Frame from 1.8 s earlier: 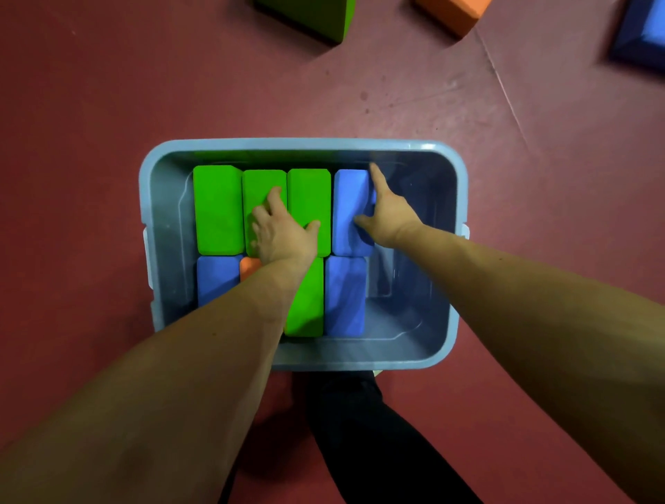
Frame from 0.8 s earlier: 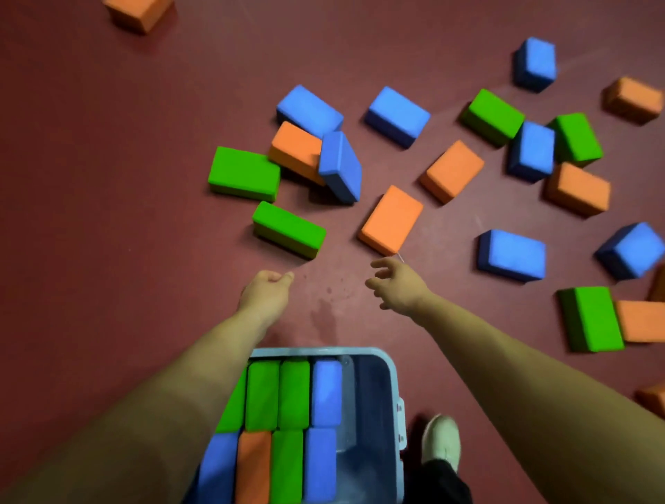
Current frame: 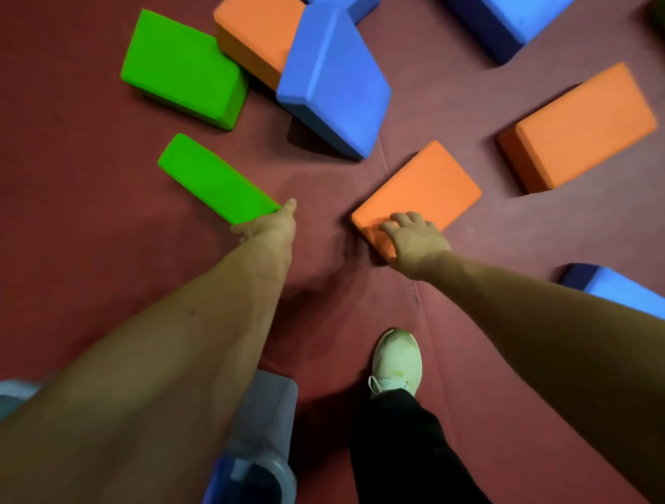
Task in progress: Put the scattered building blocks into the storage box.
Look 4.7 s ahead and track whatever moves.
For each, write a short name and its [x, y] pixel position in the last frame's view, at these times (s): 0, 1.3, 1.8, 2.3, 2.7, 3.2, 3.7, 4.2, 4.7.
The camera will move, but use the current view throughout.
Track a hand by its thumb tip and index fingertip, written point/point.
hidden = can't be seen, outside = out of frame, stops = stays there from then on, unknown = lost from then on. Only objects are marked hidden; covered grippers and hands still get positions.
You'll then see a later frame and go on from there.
green foam block: [219, 182] [243, 173] [248, 190] [187, 312] [114, 406] outside outside outside outside
orange foam block: [418, 200] [431, 235] [400, 232] [334, 252] [276, 398] outside outside [240, 502] outside
left hand: [293, 199]/[238, 233] [284, 220]/[238, 219] [267, 234]/[218, 228] [82, 340]/[66, 326] outside outside outside outside outside
right hand: [389, 254]/[382, 226] [384, 244]/[372, 216] [365, 237]/[363, 185] [298, 298]/[339, 214] outside outside outside outside outside

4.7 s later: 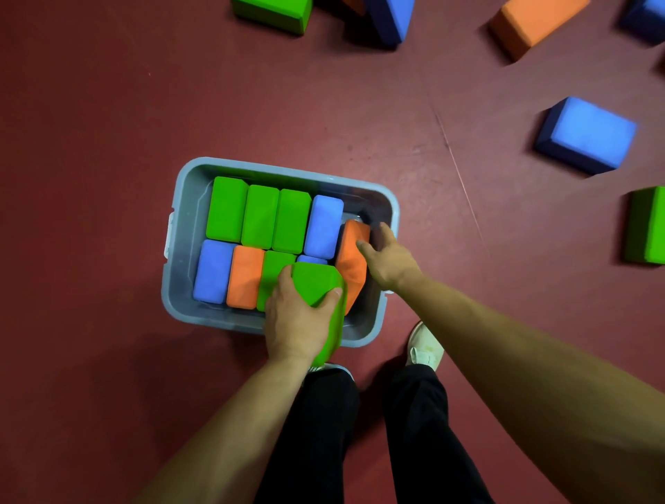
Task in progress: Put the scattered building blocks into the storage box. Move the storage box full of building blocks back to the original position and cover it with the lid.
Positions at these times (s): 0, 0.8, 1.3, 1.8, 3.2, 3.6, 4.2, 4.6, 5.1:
blue-gray storage box: [279, 251] [279, 251] [279, 251] [279, 251] [279, 251] [279, 251] [289, 256] [288, 251] [288, 275]
green foam block: [292, 221] [292, 221] [292, 221] [292, 221] [292, 221] [292, 221] [289, 223] [287, 222] [296, 244]
blue foam block: [323, 227] [323, 227] [323, 227] [323, 227] [323, 227] [323, 227] [322, 228] [323, 227] [333, 254]
green foam block: [317, 308] [341, 263] [341, 310] [354, 308] [339, 296] [349, 296] [343, 297] [335, 295] [337, 334]
orange foam block: [352, 260] [359, 234] [359, 234] [359, 234] [359, 234] [359, 234] [355, 235] [350, 234] [362, 268]
left hand: [337, 287]/[289, 265] [363, 242]/[309, 219] [365, 296]/[318, 271] [355, 287]/[335, 273] [337, 288]/[338, 294] [344, 277]/[346, 288] [209, 230]/[199, 236] [181, 221]/[173, 232] [181, 225]/[180, 243]
right hand: [359, 242]/[382, 225] [379, 258]/[370, 257] [367, 274]/[353, 291] [370, 263]/[362, 284] [356, 269]/[356, 274] [360, 266]/[356, 276] [389, 247]/[387, 246] [370, 269]/[374, 272] [380, 313]/[386, 312]

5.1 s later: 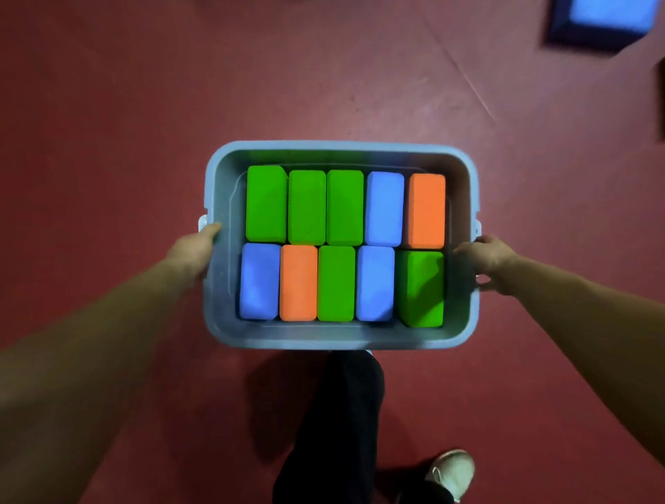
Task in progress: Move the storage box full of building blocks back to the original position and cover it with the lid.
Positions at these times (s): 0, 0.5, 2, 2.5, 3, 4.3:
blue-gray storage box: [341, 245] [505, 338] outside outside outside outside
green foam block: [345, 207] [546, 295] outside outside outside outside
blue foam block: [384, 208] [552, 304] outside outside outside outside
green foam block: [421, 288] outside outside outside outside outside
orange foam block: [426, 210] [625, 348] outside outside outside outside
left hand: [218, 220]/[219, 243] [391, 227]/[351, 241] unknown
right hand: [458, 254]/[462, 252] [621, 412]/[614, 399] outside outside outside outside

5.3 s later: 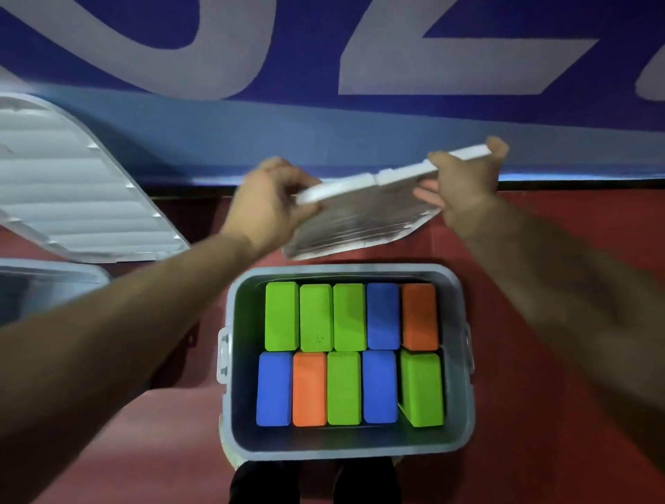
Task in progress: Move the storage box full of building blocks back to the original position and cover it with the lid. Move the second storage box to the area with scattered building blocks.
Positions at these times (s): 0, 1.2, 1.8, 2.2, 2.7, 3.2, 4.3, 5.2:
white plastic lid: [379, 206] [362, 349] [343, 345] [341, 343] [341, 348] [341, 345] [340, 318] [340, 318]
left hand: [323, 205]/[320, 188] [251, 362]/[245, 350] [241, 348]/[231, 345] [242, 352]/[237, 358] [237, 347]/[227, 352] [237, 348]/[216, 352] unknown
right hand: [432, 155]/[477, 143] [473, 335]/[471, 330] [450, 337]/[458, 327] [453, 340]/[445, 342] [456, 342]/[460, 332] [447, 331]/[467, 331] outside unknown

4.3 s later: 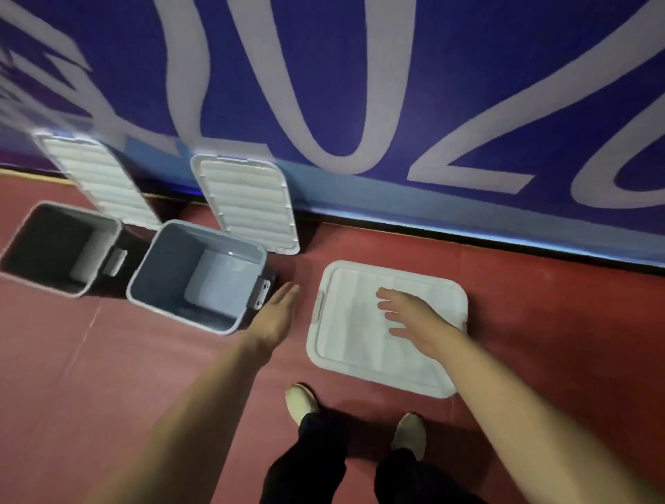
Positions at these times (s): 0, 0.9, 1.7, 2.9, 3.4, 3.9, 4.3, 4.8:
blue-gray storage box: [199, 276] [199, 276] [230, 289] [171, 335] [34, 495] outside outside outside
left hand: [298, 284]/[293, 278] [49, 331]/[72, 333] [172, 305]/[177, 312] [40, 405]/[32, 408] outside outside outside unknown
right hand: [380, 291]/[377, 295] [132, 294]/[138, 304] [214, 233]/[215, 238] [147, 284]/[144, 281] outside outside outside outside

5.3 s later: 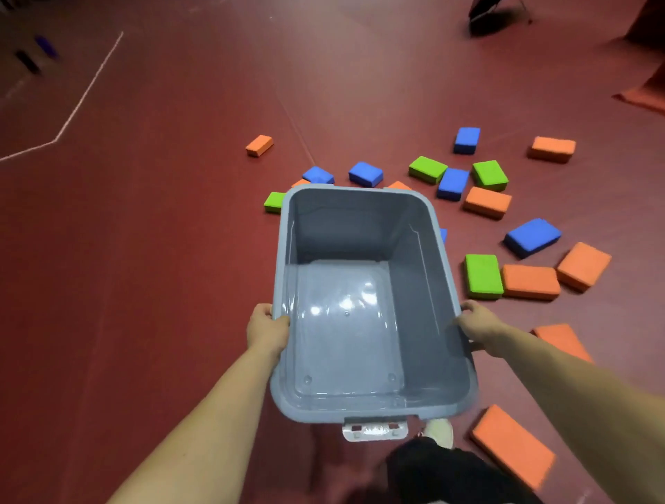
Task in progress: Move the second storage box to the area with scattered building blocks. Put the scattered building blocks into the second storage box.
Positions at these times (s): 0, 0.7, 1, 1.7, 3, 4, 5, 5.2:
blue-gray storage box: [369, 306] [378, 285] [367, 282] [347, 273] stops
orange foam block: [562, 342] [562, 342] [562, 342] [562, 342] [559, 352] [563, 388] [508, 336] [495, 329]
orange foam block: [512, 446] [512, 446] [512, 446] [512, 446] [506, 448] [550, 454] [549, 391] [529, 372]
left hand: [283, 320]/[281, 313] [326, 264]/[325, 259] [328, 273]/[325, 269] [373, 267]/[362, 256] [556, 385]/[581, 380] [560, 392]/[591, 400] [530, 330]/[511, 313] [511, 321]/[506, 304]
right hand: [457, 328]/[453, 316] [420, 251]/[419, 245] [403, 258]/[403, 254] [421, 281]/[429, 279] [533, 446]/[551, 460] [567, 444]/[593, 465] [548, 383]/[586, 394] [529, 365]/[555, 375]

